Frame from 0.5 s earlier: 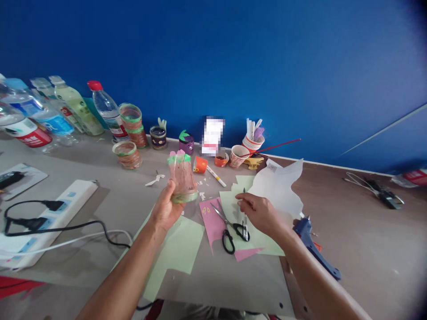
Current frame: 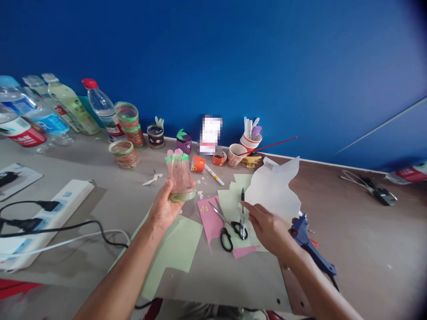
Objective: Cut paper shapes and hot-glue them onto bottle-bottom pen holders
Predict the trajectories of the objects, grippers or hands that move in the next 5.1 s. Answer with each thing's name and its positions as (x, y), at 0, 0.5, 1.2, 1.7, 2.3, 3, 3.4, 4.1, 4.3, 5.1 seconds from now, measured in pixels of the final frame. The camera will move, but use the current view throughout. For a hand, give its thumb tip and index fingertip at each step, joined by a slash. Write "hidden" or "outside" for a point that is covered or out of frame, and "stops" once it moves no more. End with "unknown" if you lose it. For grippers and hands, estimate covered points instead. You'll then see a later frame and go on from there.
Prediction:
clear bottle-bottom pen holder with green rim and pink paper shape: (181, 177) (183, 179) (188, 181) (186, 182) (182, 175) (178, 167) (178, 167) (178, 167) (179, 166) (174, 172)
blue hot glue gun: (305, 236) (305, 236) (329, 235) (219, 248) (216, 231) (229, 211) (219, 209) (245, 200) (247, 201) (250, 197)
left hand: (170, 177)/(184, 172) (172, 179)/(186, 174) (182, 182)/(192, 179) (187, 183)/(180, 172) unknown
right hand: (255, 217)/(242, 205) (327, 263)/(326, 246) (332, 261)/(348, 235) (237, 266)/(234, 238) (228, 249)/(230, 225) (230, 232)/(241, 209) (220, 228)/(231, 207) (248, 227)/(240, 216) (248, 227)/(241, 215) (251, 222)/(244, 211)

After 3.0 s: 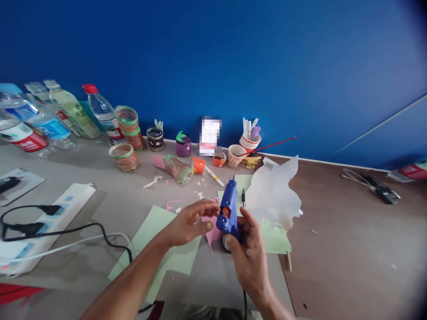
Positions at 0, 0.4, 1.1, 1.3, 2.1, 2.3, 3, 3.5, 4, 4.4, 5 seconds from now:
clear bottle-bottom pen holder with green rim and pink paper shape: (177, 169) (177, 169) (177, 169) (178, 168) (173, 174) (171, 174) (169, 174) (175, 173) (171, 176) (169, 177) (189, 183)
blue hot glue gun: (228, 212) (219, 210) (244, 201) (244, 202) (248, 199) (248, 199) (246, 199) (246, 199) (243, 198) (243, 198) (234, 194)
left hand: (214, 223)/(222, 208) (219, 234)/(229, 216) (187, 189)/(182, 172) (192, 194)/(191, 176) (182, 188)/(174, 176) (186, 191)/(184, 173) (184, 190)/(176, 174) (187, 192)/(182, 182) (182, 192)/(178, 183) (183, 192)/(179, 178) (190, 200)/(190, 191)
right hand: (230, 233)/(240, 210) (220, 229)/(230, 208) (247, 228)/(239, 217) (247, 228)/(240, 216) (250, 223)/(243, 211) (250, 223)/(244, 211) (249, 223)/(242, 210) (249, 224)/(242, 211) (247, 223)/(241, 210) (247, 224)/(241, 211) (231, 211)/(230, 213)

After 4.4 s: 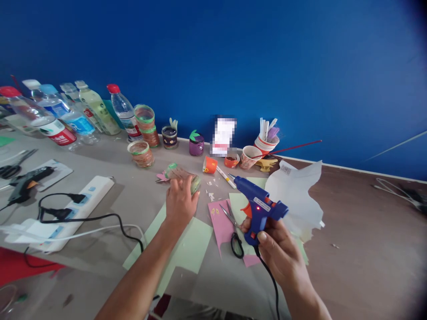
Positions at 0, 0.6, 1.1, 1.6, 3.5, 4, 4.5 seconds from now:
clear bottle-bottom pen holder with green rim and pink paper shape: (183, 176) (201, 183) (202, 182) (200, 182) (198, 180) (197, 180) (195, 178)
blue hot glue gun: (260, 204) (248, 198) (239, 186) (229, 185) hidden (235, 190) (247, 197)
left hand: (195, 191)/(192, 177) (202, 199)/(202, 191) (202, 201)/(202, 189) (204, 200)/(203, 188) (194, 184)/(196, 180) (205, 191)/(208, 182) (202, 187)/(200, 181)
right hand: (262, 231)/(255, 216) (245, 215)/(243, 217) (235, 201)/(230, 199) (226, 196)/(224, 196) unknown

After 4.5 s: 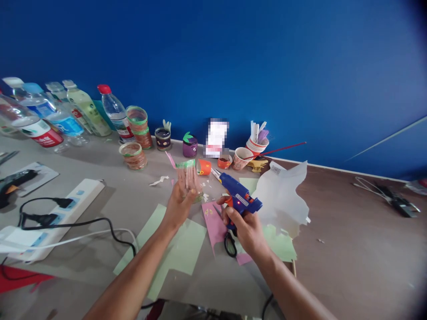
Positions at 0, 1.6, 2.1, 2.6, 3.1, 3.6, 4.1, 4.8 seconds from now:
clear bottle-bottom pen holder with green rim and pink paper shape: (188, 180) (193, 182) (197, 184) (201, 185) (206, 193) stops
blue hot glue gun: (239, 196) (235, 208) (234, 208) (233, 209) (238, 205) stops
left hand: (196, 188)/(193, 182) (198, 189)/(194, 181) (198, 192)/(199, 184) (204, 197)/(200, 185) (209, 202)/(207, 188) (210, 201)/(209, 189) (208, 202)/(207, 187) (208, 201)/(206, 186)
right hand: (228, 205)/(222, 203) (227, 221)/(224, 213) (226, 221)/(222, 215) (224, 221)/(222, 219) (228, 214)/(227, 218) (228, 217)/(228, 221) (227, 215)/(231, 225) (226, 214)/(230, 224)

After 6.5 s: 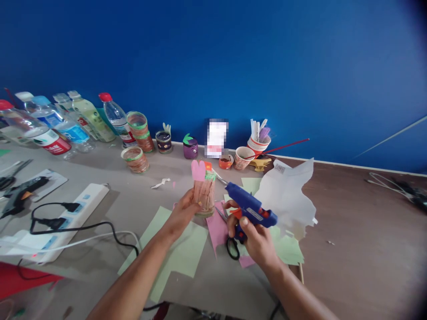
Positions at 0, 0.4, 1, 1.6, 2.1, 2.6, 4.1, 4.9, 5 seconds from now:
clear bottle-bottom pen holder with green rim and pink paper shape: (205, 192) (209, 198) (214, 203) (210, 200) (218, 209) (220, 209) (194, 185) stops
blue hot glue gun: (249, 207) (253, 203) (243, 204) (259, 203) (250, 204) (249, 203) (252, 204) (242, 221) (243, 221)
left hand: (205, 200)/(207, 188) (205, 211)/(213, 192) (212, 221)/(221, 195) (216, 214)/(206, 196) (222, 227)/(209, 201) (222, 228)/(209, 204) (189, 187)/(195, 184) stops
right hand: (241, 216)/(227, 210) (239, 207)/(240, 202) (234, 207)/(227, 200) (241, 205)/(246, 199) (235, 205)/(239, 206) (233, 204)/(237, 207) (250, 205)/(234, 198) (235, 234)/(217, 215) (237, 236)/(218, 216)

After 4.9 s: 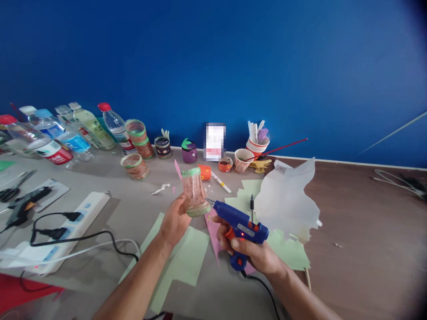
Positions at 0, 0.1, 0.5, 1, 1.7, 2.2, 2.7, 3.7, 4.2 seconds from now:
clear bottle-bottom pen holder with green rim and pink paper shape: (195, 192) (194, 191) (194, 193) (195, 194) (194, 193) (210, 207) (215, 212) (203, 205) (205, 206)
blue hot glue gun: (241, 227) (242, 227) (244, 229) (246, 228) (243, 230) (251, 211) (251, 209) (240, 222) (240, 222)
left hand: (187, 194)/(194, 190) (186, 195)/(194, 189) (187, 195)/(197, 193) (188, 196)/(198, 193) (201, 202)/(184, 185) (214, 221)/(199, 195) (213, 219)/(209, 197) (206, 208)/(195, 189) (206, 209)/(194, 190)
right hand: (234, 241)/(216, 221) (236, 243)/(217, 222) (241, 247)/(220, 227) (244, 245)/(220, 227) (230, 240)/(219, 225) (238, 208)/(235, 199) (238, 206)/(235, 194) (229, 227)/(224, 233) (226, 228)/(228, 235)

